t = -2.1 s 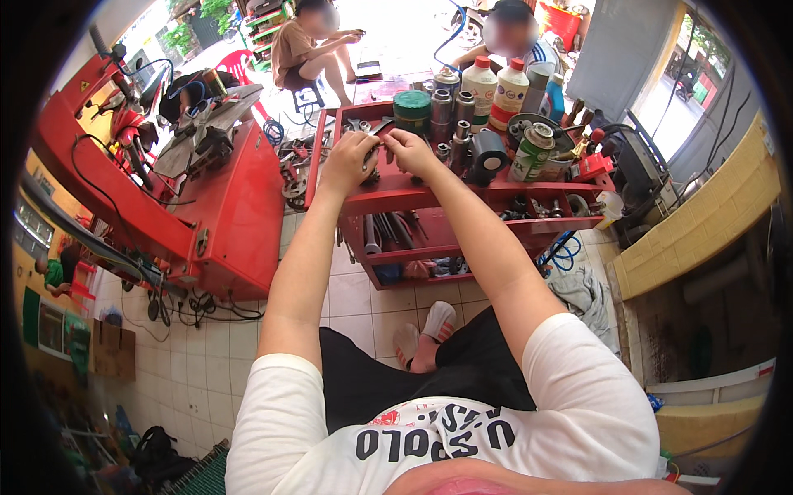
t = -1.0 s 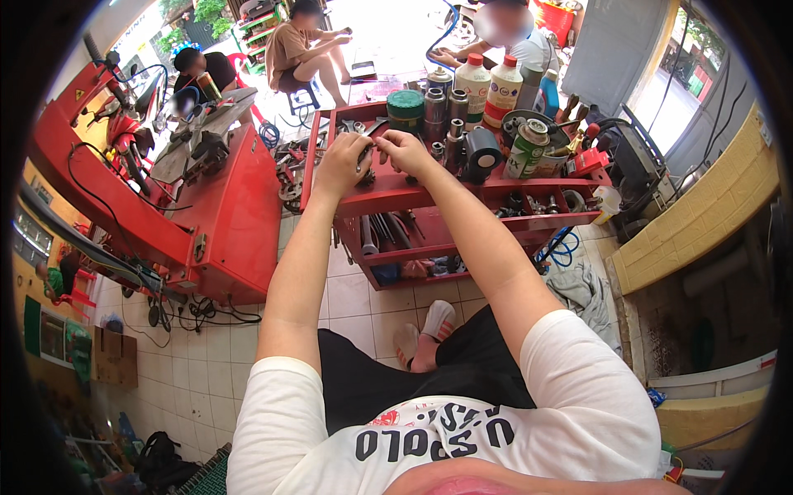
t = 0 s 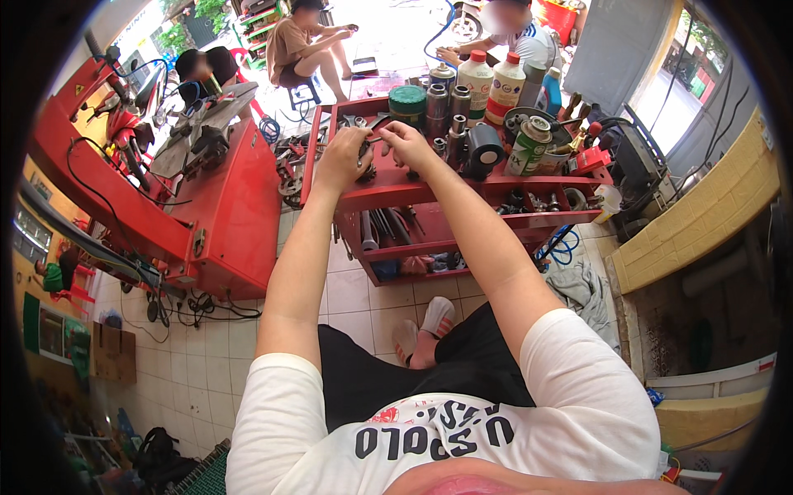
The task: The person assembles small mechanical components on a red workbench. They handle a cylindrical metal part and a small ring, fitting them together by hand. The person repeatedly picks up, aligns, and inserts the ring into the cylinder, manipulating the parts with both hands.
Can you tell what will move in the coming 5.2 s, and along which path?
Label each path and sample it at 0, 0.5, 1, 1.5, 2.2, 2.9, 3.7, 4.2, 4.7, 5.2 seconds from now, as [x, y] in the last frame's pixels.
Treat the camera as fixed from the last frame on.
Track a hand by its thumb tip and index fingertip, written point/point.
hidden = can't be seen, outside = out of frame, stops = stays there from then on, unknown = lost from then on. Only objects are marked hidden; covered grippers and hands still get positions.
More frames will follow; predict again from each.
left hand: [372, 148]/[371, 131] [375, 148]/[366, 138] stops

